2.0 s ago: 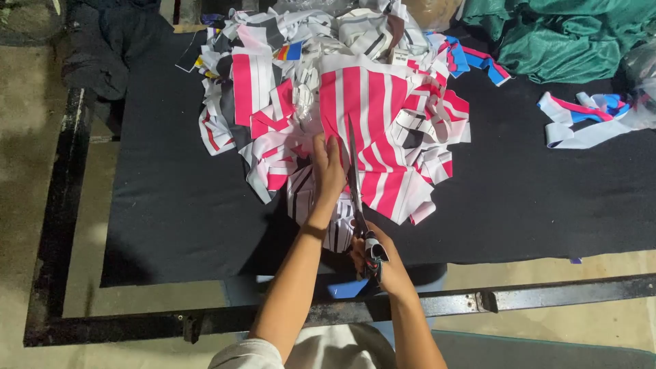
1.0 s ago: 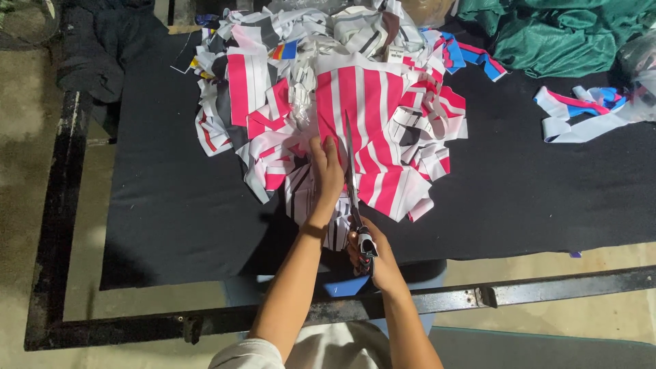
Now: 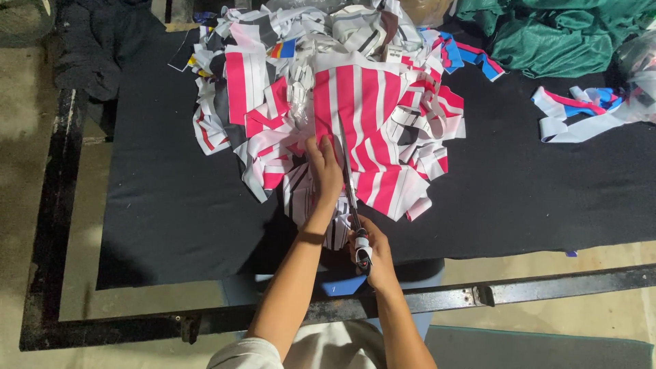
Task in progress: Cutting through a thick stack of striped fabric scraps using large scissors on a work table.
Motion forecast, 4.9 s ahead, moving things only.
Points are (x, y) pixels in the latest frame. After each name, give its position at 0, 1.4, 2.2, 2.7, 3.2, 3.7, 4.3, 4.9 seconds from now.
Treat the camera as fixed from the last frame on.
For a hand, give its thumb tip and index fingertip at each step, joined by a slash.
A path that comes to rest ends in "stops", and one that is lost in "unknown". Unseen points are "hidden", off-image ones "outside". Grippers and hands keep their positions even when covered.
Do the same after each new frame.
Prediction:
right hand: (348, 229)/(343, 217) (353, 229)/(343, 217) (358, 227)/(345, 235) (351, 225)/(343, 214) stops

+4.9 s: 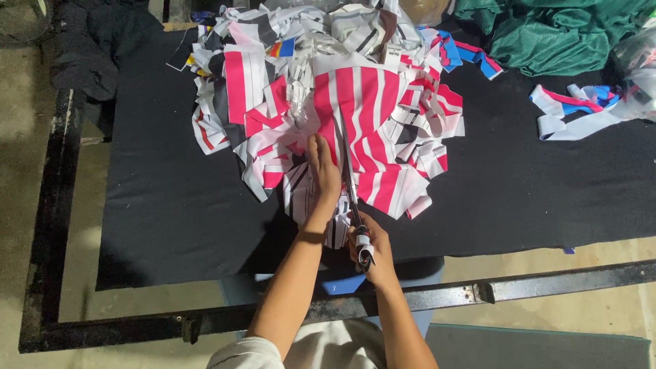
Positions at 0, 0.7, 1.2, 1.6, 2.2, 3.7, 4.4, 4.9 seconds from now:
large tailor's scissors: (353, 203) (352, 202) (353, 204) (376, 226) (476, 162) (489, 161) stops
pink and white striped fabric piece: (362, 131) (362, 131) (363, 131) (360, 131) (360, 128) (354, 141) (372, 111) (340, 84)
left hand: (319, 137)/(330, 143) (319, 141)/(330, 146) (319, 141)/(329, 145) (317, 137)/(308, 134) (323, 126)/(314, 132) (320, 167)/(314, 147) (328, 72)/(329, 29) (335, 130)/(302, 100)
right hand: (347, 227)/(342, 217) (348, 225)/(341, 217) (348, 225)/(342, 217) (383, 253)/(369, 235) (450, 201)/(463, 203) (394, 164)/(391, 159) (449, 73)/(434, 51) (389, 119)/(401, 95)

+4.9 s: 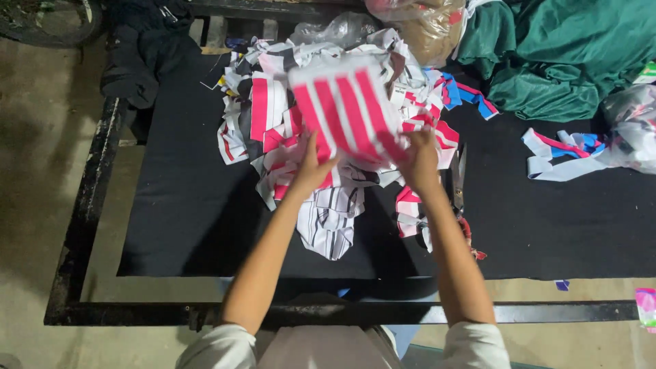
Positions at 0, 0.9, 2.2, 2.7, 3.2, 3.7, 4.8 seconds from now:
large tailor's scissors: (458, 203) (458, 203) (457, 201) (458, 205) (455, 217) (437, 216) (350, 239)
pink and white striped fabric piece: (348, 119) (352, 141) (352, 143) (353, 144) (352, 144) (353, 140) (348, 146)
left hand: (340, 158)/(315, 129) (321, 151)/(319, 156) (328, 156)/(321, 154) (323, 157)/(320, 162) (322, 135)/(313, 135) (333, 115)/(311, 111) (309, 133)/(301, 135)
right hand: (388, 152)/(400, 132) (433, 202)/(444, 198) (434, 229)/(444, 230) (443, 232)/(455, 233) (454, 243)/(442, 244) (413, 265)/(412, 256) (366, 290)/(366, 293)

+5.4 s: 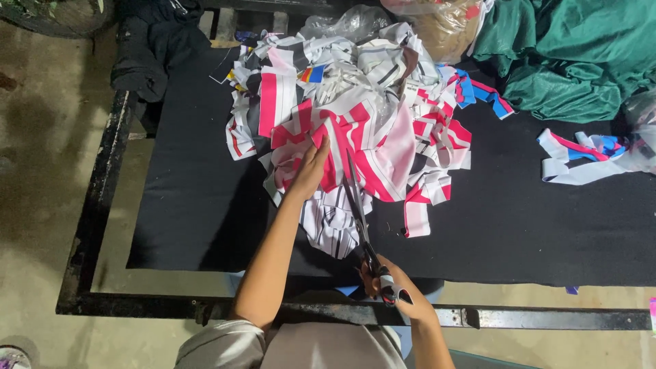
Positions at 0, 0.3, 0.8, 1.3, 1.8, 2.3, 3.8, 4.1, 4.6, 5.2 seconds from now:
large tailor's scissors: (363, 228) (360, 221) (361, 212) (362, 210) (363, 210) (364, 210) (363, 211) (363, 212) (383, 245) (480, 238)
left hand: (325, 139)/(321, 137) (326, 143)/(325, 137) (330, 143)/(330, 135) (328, 147)/(330, 138) (329, 144)/(331, 136) (327, 142)/(329, 135) (325, 144)/(331, 137) (326, 145)/(332, 139) (325, 137)/(329, 131) (323, 131)/(337, 125)
right hand: (371, 281)/(369, 283) (376, 264)/(372, 278) (364, 250)/(367, 263) (357, 247)/(366, 263) (361, 244)/(367, 258) (362, 247)/(368, 260) (360, 247)/(369, 261) (362, 248)/(372, 262) (385, 279)/(389, 279) (470, 259)/(475, 261)

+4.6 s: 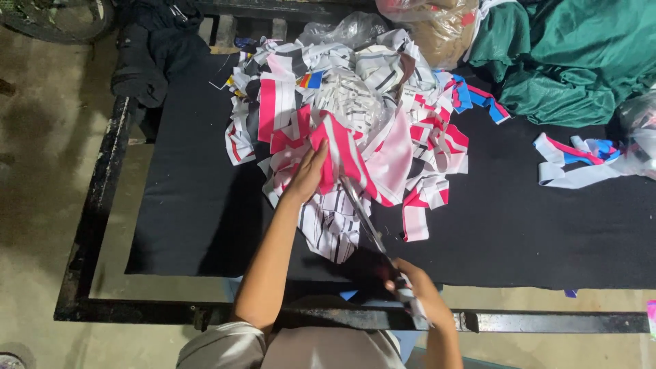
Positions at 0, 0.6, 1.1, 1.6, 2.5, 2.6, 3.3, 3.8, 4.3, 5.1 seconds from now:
large tailor's scissors: (380, 248) (477, 241) (469, 229) stops
pink and white striped fabric piece: (361, 159) (359, 153) (363, 168) (373, 228) (370, 213) (372, 212) (371, 207) (387, 285) (381, 184) (369, 176)
left hand: (323, 142)/(327, 136) (321, 136)/(334, 130) (345, 161)/(351, 160) (361, 255)/(362, 251) (353, 212)/(345, 212) (348, 213)/(342, 210) (328, 202)/(325, 193) (322, 308)/(335, 301) (360, 120)/(357, 104) (346, 147)/(328, 132)
right hand: (383, 282)/(387, 282) (467, 262)/(473, 264) (447, 245)/(466, 255) (392, 259)/(379, 256) (399, 233)/(396, 230) (408, 221)/(405, 217) (412, 215)/(406, 225) (462, 276)/(457, 290) (436, 113)/(435, 125) (359, 202)/(370, 178)

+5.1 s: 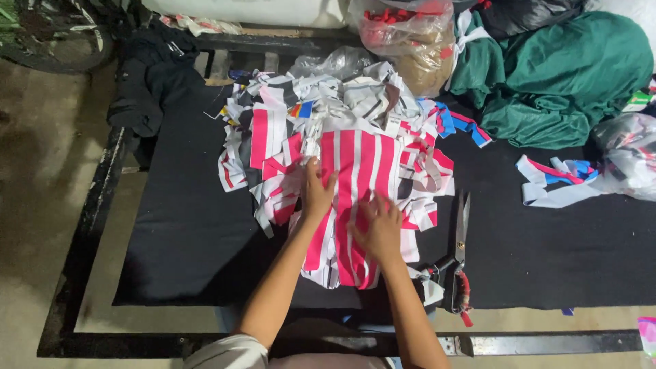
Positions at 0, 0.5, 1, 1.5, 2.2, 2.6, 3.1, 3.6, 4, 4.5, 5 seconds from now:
large tailor's scissors: (459, 252) (459, 252) (459, 251) (457, 253) (424, 259) (361, 265) (354, 243) (348, 235) stops
pink and white striped fabric piece: (359, 200) (354, 204) (353, 204) (349, 206) (351, 206) (352, 203) (355, 205) (354, 212) (353, 213) stops
left hand: (335, 173)/(317, 159) (331, 174)/(328, 171) (320, 189)/(335, 167) (332, 170)/(321, 183) (332, 163)/(338, 165) (330, 169)/(333, 160) (331, 181)/(330, 166) (325, 193)/(322, 174) (322, 194)/(321, 173) (318, 191)/(319, 172) (317, 189)/(317, 170)
right hand: (350, 226)/(359, 202) (401, 230)/(413, 216) (442, 271)/(458, 270) (435, 270)/(454, 280) (420, 299)/(406, 272) (385, 306)/(362, 268) (360, 279)/(351, 284) (352, 263)/(349, 267) (348, 261)/(349, 269) (348, 260)/(342, 270) (345, 264)/(342, 269)

